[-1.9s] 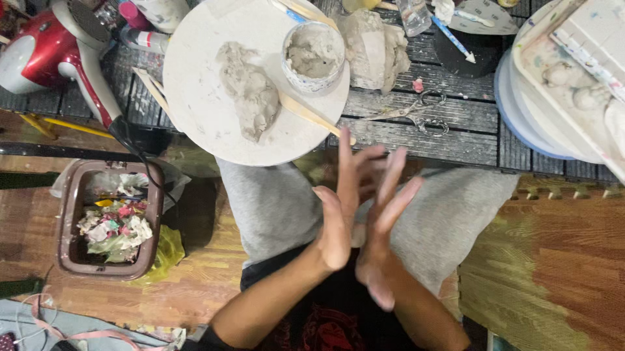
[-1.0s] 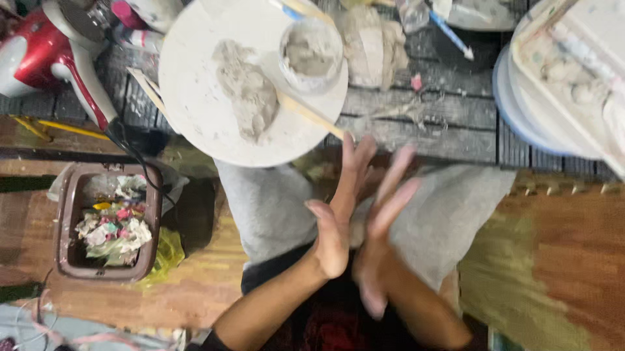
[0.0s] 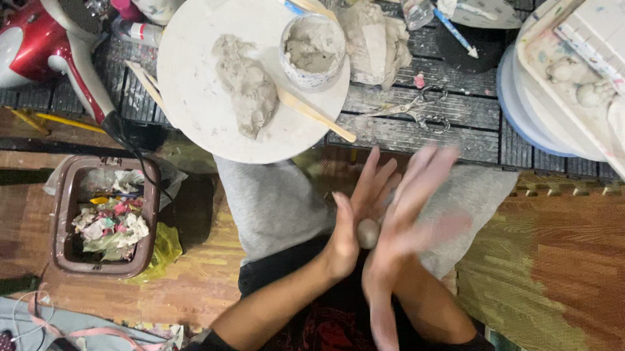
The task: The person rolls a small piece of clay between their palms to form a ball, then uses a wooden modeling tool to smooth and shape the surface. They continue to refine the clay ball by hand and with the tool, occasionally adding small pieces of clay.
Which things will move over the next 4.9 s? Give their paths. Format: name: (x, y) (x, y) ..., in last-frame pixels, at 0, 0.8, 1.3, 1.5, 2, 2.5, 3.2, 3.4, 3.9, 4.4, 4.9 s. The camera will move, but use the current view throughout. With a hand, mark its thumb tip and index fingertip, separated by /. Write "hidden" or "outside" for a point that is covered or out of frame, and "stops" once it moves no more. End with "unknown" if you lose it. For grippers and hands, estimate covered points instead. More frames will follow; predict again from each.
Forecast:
small gray clay ball: (367, 233) (359, 226) hidden hidden hidden hidden (334, 234) (355, 226) (352, 223) (341, 220) (312, 211)
left hand: (330, 187)/(375, 140) (308, 188)/(367, 149) (329, 177)/(406, 191) (297, 171)/(371, 169) (297, 182)/(365, 168) (304, 171)/(371, 160) (310, 179)/(349, 170) (354, 221)/(363, 180) (351, 223)/(364, 206) (330, 222)/(354, 203) (313, 234)/(307, 192)
right hand: (392, 209)/(428, 137) (346, 317)/(393, 202) (355, 297)/(387, 175) (317, 319)/(320, 217) (315, 321)/(298, 218) (317, 308)/(317, 187) (310, 275)/(338, 185) (334, 257)/(358, 168) (338, 235)/(356, 208) (347, 231)/(351, 185) (331, 132)/(343, 99)

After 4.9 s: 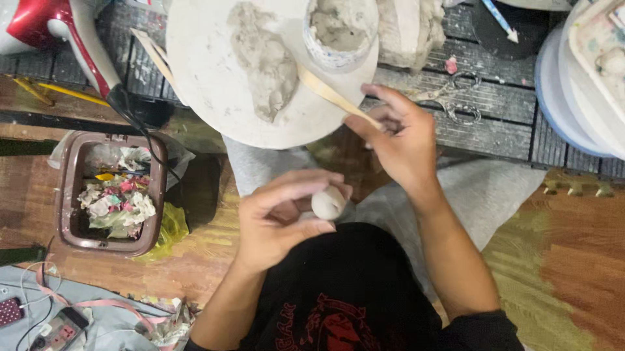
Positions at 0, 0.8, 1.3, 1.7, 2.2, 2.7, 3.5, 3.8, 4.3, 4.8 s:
small gray clay ball: (328, 203) (340, 216) (350, 241) (354, 244) (355, 253) (333, 236) (299, 204) (294, 197) (298, 200) (301, 201)
wooden modeling knife: (340, 100) (465, 208) (473, 217) (463, 218) (458, 202) (460, 169) (340, 114) (416, 58) (395, 18) (395, 18)
left hand: (328, 227)/(325, 183) (349, 244)/(347, 174) (357, 271)/(361, 220) (357, 277)/(366, 222) (357, 282)/(369, 235) (344, 259)/(349, 222) (308, 210)/(311, 191) (304, 204)/(303, 182) (310, 209)/(309, 185) (313, 210)/(312, 188)
right hand: (350, 118)/(364, 83) (543, 191)/(511, 191) (545, 197)/(522, 191) (534, 184)/(505, 188) (515, 147)/(490, 168) (525, 135)/(502, 143) (366, 122)/(375, 117) (451, 56)/(445, 44) (423, 12)/(412, 14) (431, 8)/(417, 13)

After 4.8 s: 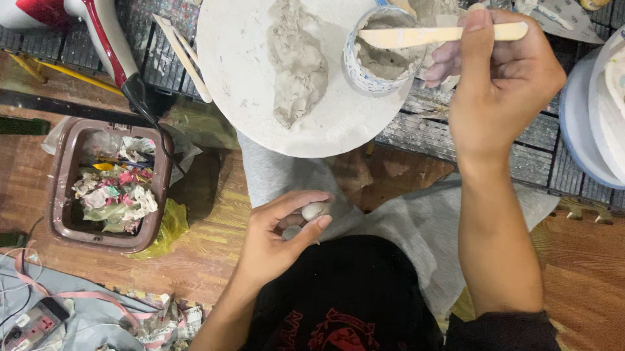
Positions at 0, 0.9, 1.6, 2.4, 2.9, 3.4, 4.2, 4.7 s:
small gray clay ball: (315, 210) (333, 221) (327, 215) (345, 214) (349, 226) (349, 226) (342, 221) (335, 218)
wooden modeling knife: (442, 35) (506, 145) (486, 94) (448, 231) (444, 241) (445, 239) (454, 102) (455, 112)
left hand: (327, 220)/(327, 197) (342, 242)/(341, 207) (336, 234)/(338, 199) (347, 237)/(350, 194) (352, 249)/(356, 205) (353, 251)/(356, 207) (344, 240)/(347, 205) (338, 238)/(341, 204)
right hand: (479, 29)/(461, 32) (562, 145)/(536, 163) (528, 106)/(514, 107) (500, 238)/(483, 227) (477, 248)/(471, 234) (481, 243)/(471, 230) (493, 119)/(472, 119) (492, 129)/(473, 120)

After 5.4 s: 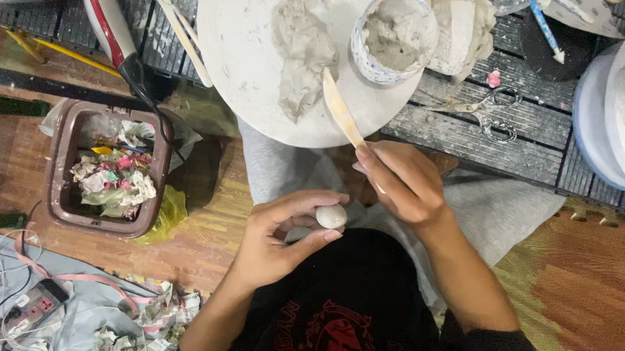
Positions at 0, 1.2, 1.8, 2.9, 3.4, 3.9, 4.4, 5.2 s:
small gray clay ball: (331, 215) (338, 224) (343, 238) (353, 248) (352, 253) (354, 253) (361, 256) (364, 270)
wooden modeling knife: (353, 132) (434, 233) (419, 272) (431, 270) (445, 277) (457, 277) (456, 273) (458, 281)
left hand: (333, 234)/(338, 199) (341, 243)/(340, 204) (337, 255)/(349, 209) (357, 275)/(364, 222) (356, 280)/(363, 228) (357, 279)/(364, 233) (366, 284)/(373, 239) (362, 295)/(372, 251)
right hand: (357, 160)/(361, 146) (481, 240)/(460, 240) (464, 298)/(475, 286) (458, 281)/(460, 263) (464, 283)/(456, 272) (477, 279)/(471, 271) (481, 278)/(478, 269) (484, 284)/(479, 273)

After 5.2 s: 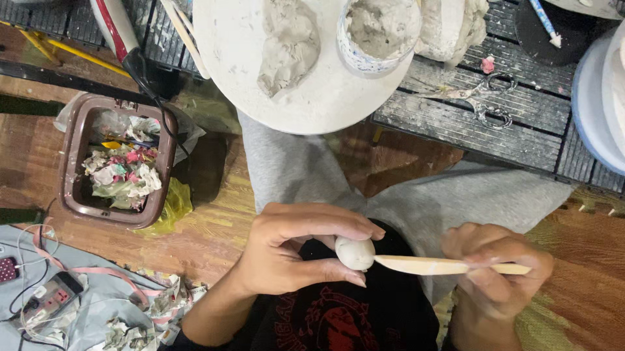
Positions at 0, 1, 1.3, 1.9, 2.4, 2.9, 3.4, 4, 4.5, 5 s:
small gray clay ball: (354, 252) (361, 257) (362, 259) (366, 262) (367, 264) (367, 258) (367, 244) (370, 259) (372, 265) (369, 269)
wooden modeling knife: (452, 266) (457, 280) (461, 284) (472, 279) (473, 297) (479, 278) (475, 286) (498, 269) (502, 290) (487, 291)
left hand: (353, 276)/(362, 233) (357, 280)/(374, 229) (358, 283)/(374, 234) (366, 289)/(378, 239) (366, 294)/(378, 243) (370, 278)/(378, 240) (370, 272)/(375, 223) (375, 289)/(389, 233) (370, 298)/(388, 242) (368, 302)/(388, 250)
right hand: (479, 269)/(474, 258) (498, 280)/(480, 270) (501, 282)/(484, 272) (513, 286)/(493, 276) (547, 305)/(497, 302) (521, 284)/(500, 274) (507, 299)/(491, 281) (531, 273)/(509, 261) (542, 289)/(521, 282) (515, 288)/(497, 284)

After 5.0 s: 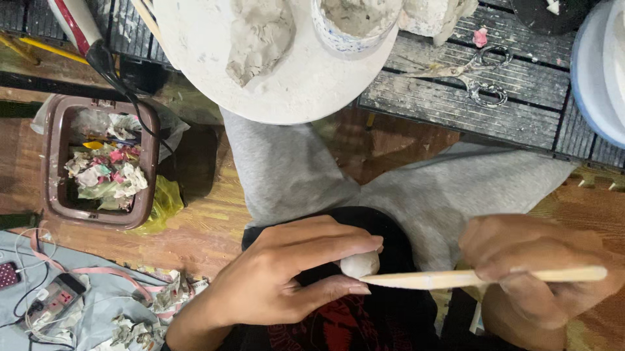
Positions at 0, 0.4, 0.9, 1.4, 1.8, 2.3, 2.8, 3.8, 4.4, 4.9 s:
small gray clay ball: (359, 263) (360, 266) (364, 273) (363, 277) (361, 266) (354, 219) (358, 228) (356, 226) (358, 230) (359, 241)
wooden modeling knife: (482, 278) (484, 279) (470, 256) (480, 251) (465, 252) (462, 221) (452, 221) (453, 227) (449, 240) (464, 239)
left hand: (360, 296)/(378, 242) (357, 298)/(376, 246) (366, 295)/(377, 252) (367, 300)/(374, 254) (362, 284)/(373, 247) (359, 238)/(366, 204) (360, 251)/(368, 210) (362, 248)/(367, 207) (360, 257)/(365, 213) (358, 270)/(369, 221)
right hand: (511, 274)/(493, 271) (522, 278)/(499, 269) (509, 247)/(485, 240) (525, 247)/(500, 242) (508, 247)/(484, 242) (504, 219)/(489, 213) (492, 222)/(480, 218) (488, 225)/(470, 223) (485, 235)/(472, 224) (503, 233)/(478, 225)

